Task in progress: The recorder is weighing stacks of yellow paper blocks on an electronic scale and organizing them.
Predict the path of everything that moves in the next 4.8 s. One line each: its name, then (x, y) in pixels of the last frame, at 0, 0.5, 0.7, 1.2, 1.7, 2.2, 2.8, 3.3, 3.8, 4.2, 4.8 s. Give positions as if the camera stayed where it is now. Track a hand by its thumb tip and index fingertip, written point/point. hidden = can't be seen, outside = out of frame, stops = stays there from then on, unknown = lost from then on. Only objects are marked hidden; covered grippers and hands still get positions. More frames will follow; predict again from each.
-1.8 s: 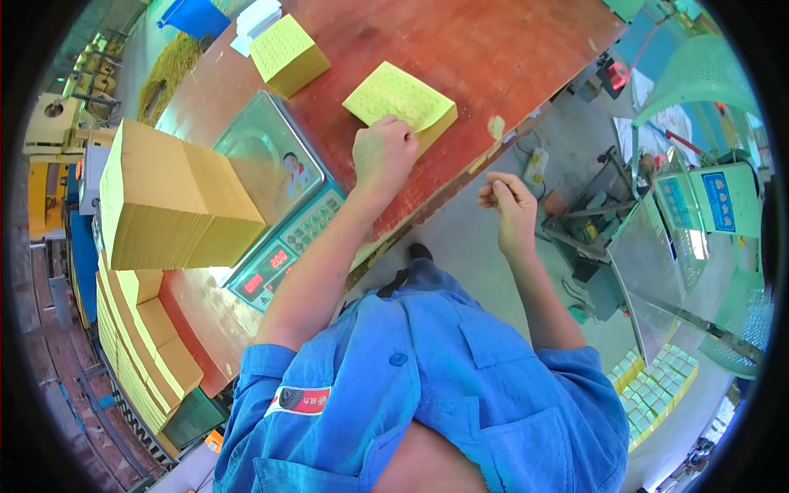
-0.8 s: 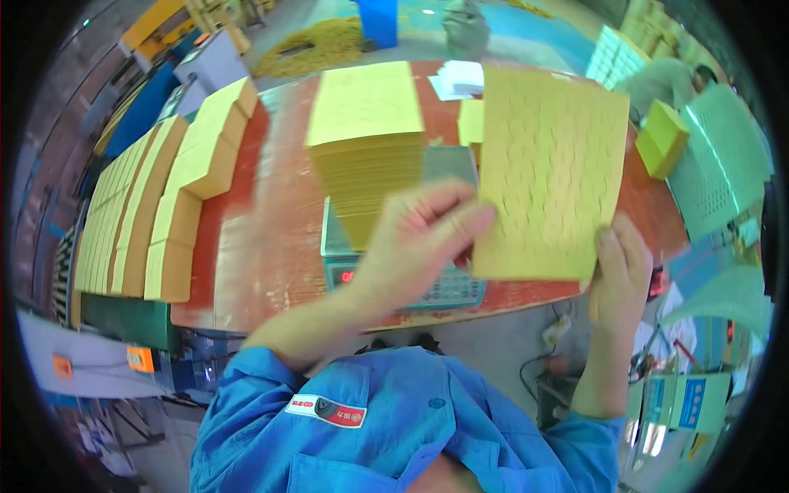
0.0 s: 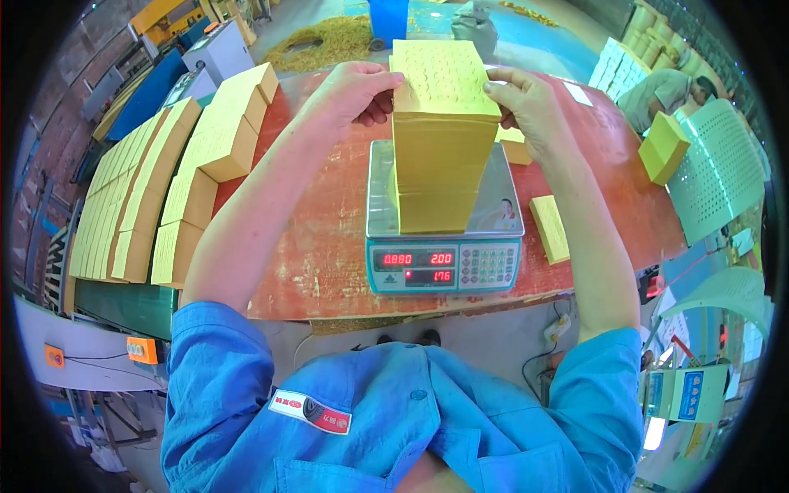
tall yellow paper stack: (441, 154) (441, 154) (441, 154) (441, 151) (435, 176) (434, 182) (389, 165) (555, 160) (631, 150) (646, 149) (662, 145)
left hand: (405, 76)/(397, 94) (364, 95)/(368, 112) (305, 109)/(324, 118) (387, 81)/(408, 79) (267, 124)/(268, 134) (430, 55)/(415, 65) (353, 109)/(364, 119) (556, 128)/(550, 134) (640, 134)/(626, 138) (656, 131)/(641, 133) (666, 132)/(645, 108)
right hand: (486, 86)/(482, 81) (520, 99)/(509, 95) (535, 94)/(516, 98) (484, 66)/(468, 76) (546, 121)/(524, 128) (450, 136)/(453, 126) (438, 248)/(418, 248) (605, 192)/(591, 190) (640, 217)/(643, 212) (631, 226)/(635, 220) (640, 236)/(641, 228)

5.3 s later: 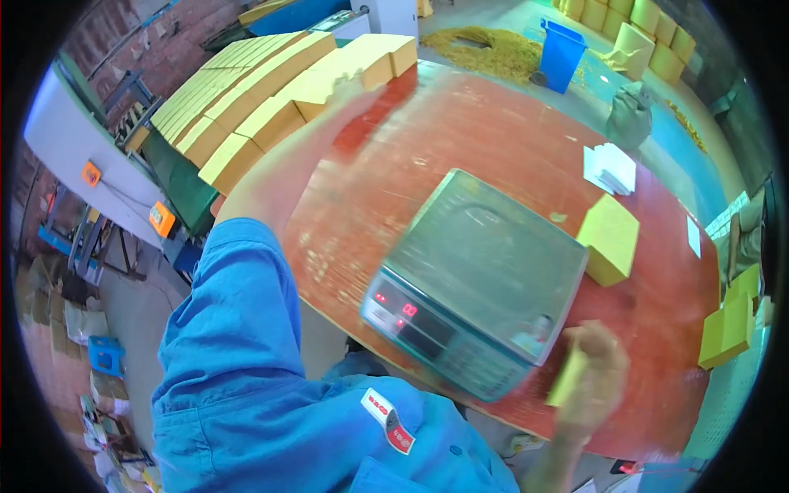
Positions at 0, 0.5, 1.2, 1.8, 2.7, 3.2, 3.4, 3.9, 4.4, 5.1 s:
yellow paper block: (320, 91) (346, 103) (351, 144) (315, 233) (483, 238) (508, 247) (475, 240) (483, 264) stops
yellow paper block: (365, 65) (365, 65) (376, 89) (358, 177) (347, 191) (356, 183) (370, 185) (298, 237) (261, 272) (541, 203)
left hand: (383, 88)/(358, 69) (366, 78)/(360, 61) (392, 114)/(395, 91) (328, 256)/(314, 193) (414, 223)/(470, 238) (377, 190)/(359, 135) (375, 212)/(375, 161) (257, 242)/(263, 221) (245, 279)/(262, 257) (538, 133)/(543, 151)
right hand: (585, 372)/(594, 332) (317, 291)/(320, 268) (318, 288)/(319, 270) (336, 317)/(325, 306) (445, 295)/(489, 247) (482, 286)/(498, 234) (431, 260)/(449, 202) (316, 239)/(337, 220) (284, 286)/(314, 268) (597, 221)/(575, 220)

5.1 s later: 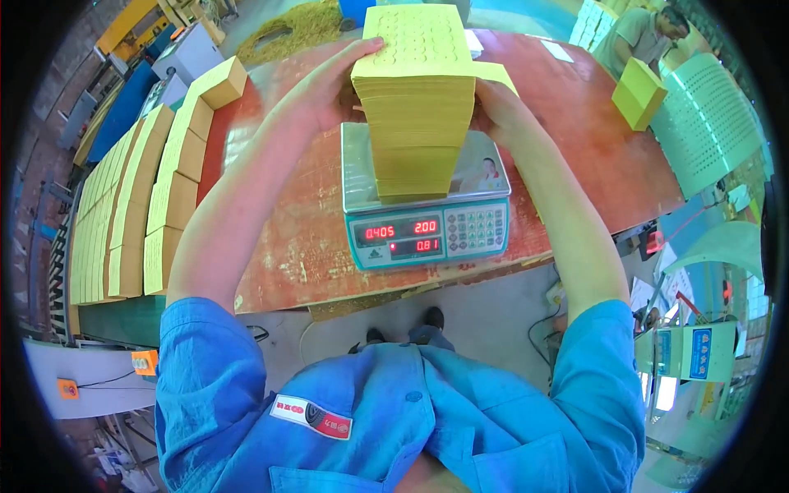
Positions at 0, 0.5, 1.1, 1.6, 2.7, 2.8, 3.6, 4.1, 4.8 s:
yellow paper block: (415, 170) (415, 170) (415, 156) (411, 148) stops
thin sheaf of yellow paper: hidden hidden hidden hidden (551, 178) (550, 176) (561, 229) (531, 73) (394, 29)
left hand: (381, 41)/(389, 56) (375, 44)/(389, 60) (324, 101)/(338, 100) (267, 308)/(246, 291) (556, 217)/(558, 207) (554, 217)/(556, 207) (556, 264)/(559, 239) (487, 76)/(476, 89) (354, 29)/(353, 45)
right hand: (459, 72)/(444, 84) (455, 81)/(442, 94) (468, 80)/(449, 87) (520, 309)/(514, 306) (539, 280)/(530, 278) (543, 280)/(534, 277) (576, 243)/(568, 229) (566, 95)/(548, 88) (435, 18)/(433, 18)

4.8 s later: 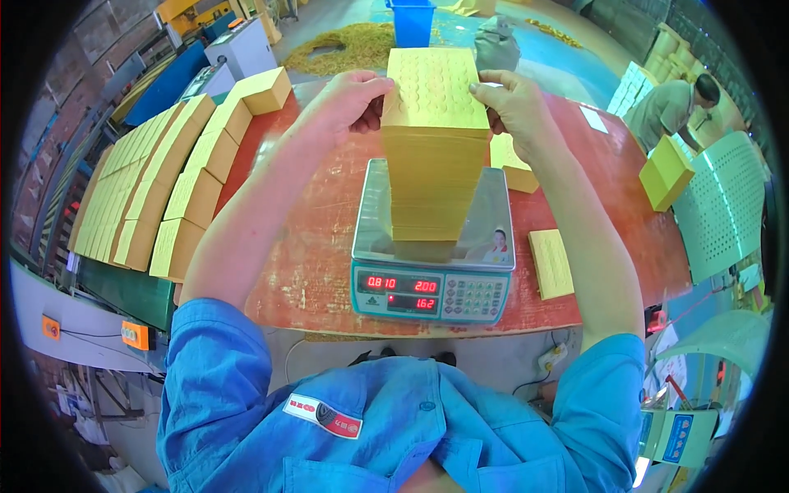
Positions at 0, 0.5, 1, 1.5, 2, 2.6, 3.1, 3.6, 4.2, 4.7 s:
thin pile of yellow paper: (551, 264) (551, 264) (551, 264) (551, 264) (551, 264) (557, 260) (554, 325) (543, 166) (437, 85) (429, 94)
left hand: (394, 82)/(391, 98) (398, 96)/(396, 108) (251, 223)/(252, 222) (272, 216)/(277, 213) (530, 307)/(534, 302) (546, 293)/(549, 287) (527, 350)/(537, 343) (503, 181)/(494, 189) (396, 81)/(392, 97) (391, 94)/(386, 112)
right hand: (474, 86)/(473, 83) (474, 106)/(481, 95) (575, 222)/(570, 211) (554, 228)/(548, 219) (598, 270)/(595, 259) (594, 345)/(592, 336) (554, 348)/(549, 339) (584, 217)/(572, 198) (470, 84)/(477, 78) (469, 103)/(481, 92)

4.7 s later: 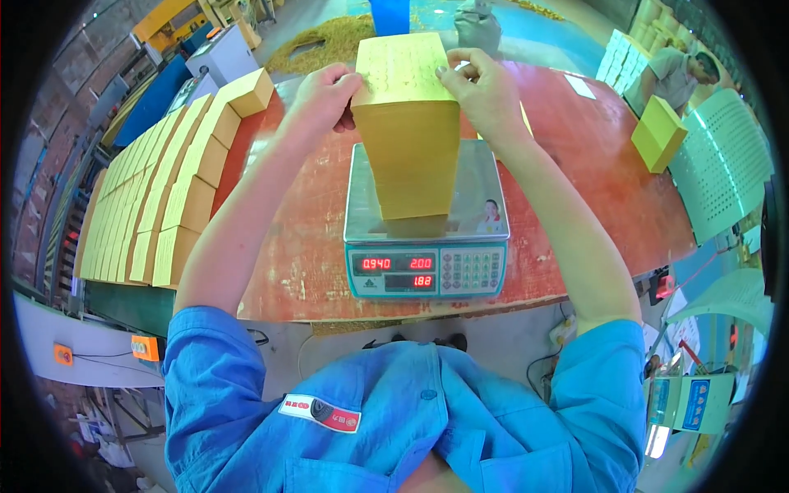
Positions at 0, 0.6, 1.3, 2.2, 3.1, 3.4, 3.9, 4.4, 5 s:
yellow paper block: (414, 191) (414, 191) (414, 191) (408, 192) (609, 183) (633, 157) (637, 145) stops
yellow paper block: (408, 136) (408, 136) (408, 136) (375, 129) (598, 138) (636, 117) (653, 118) stops
left hand: (364, 72)/(361, 90) (229, 193)/(236, 194) (278, 123)/(288, 117) (337, 94)/(357, 107) (605, 128)/(599, 136) (637, 108)/(620, 119) (615, 93)/(593, 69) (225, 156)/(212, 162) (250, 84)/(245, 77)
right hand: (443, 71)/(454, 60) (542, 135)/(536, 127) (513, 132)/(505, 127) (461, 250)/(441, 248) (625, 182)/(616, 187) (647, 194)/(645, 190) (645, 198)/(643, 193) (420, 207)/(406, 180) (298, 283)/(289, 264)

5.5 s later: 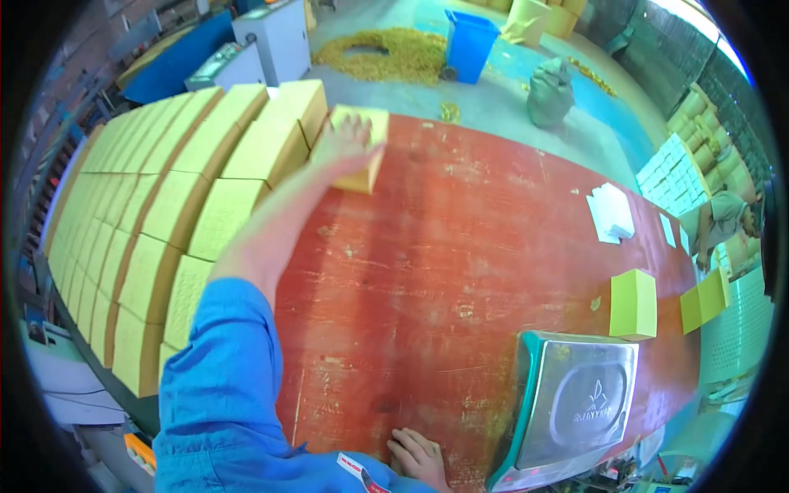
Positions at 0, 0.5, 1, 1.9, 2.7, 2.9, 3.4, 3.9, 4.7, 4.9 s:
yellow paper block: (355, 148) (383, 443) outside (607, 429) (601, 432) stops
yellow paper block: (196, 405) (196, 405) (196, 405) (200, 385) (336, 480) (340, 488) outside (653, 373) (636, 352) (630, 345)
left hand: (382, 146)/(367, 119) (415, 473)/(397, 438) outside (208, 392)/(153, 361) outside/(290, 467) outside/(297, 474) outside (690, 372)/(655, 343) (643, 362)/(620, 332) (611, 363)/(609, 338)
right hand: (393, 462)/(391, 445) outside/(398, 487) outside (587, 481)/(618, 470) outside/(364, 472) outside/(370, 488) outside (665, 376)/(648, 379) (655, 371)/(642, 351) (660, 361)/(641, 336)

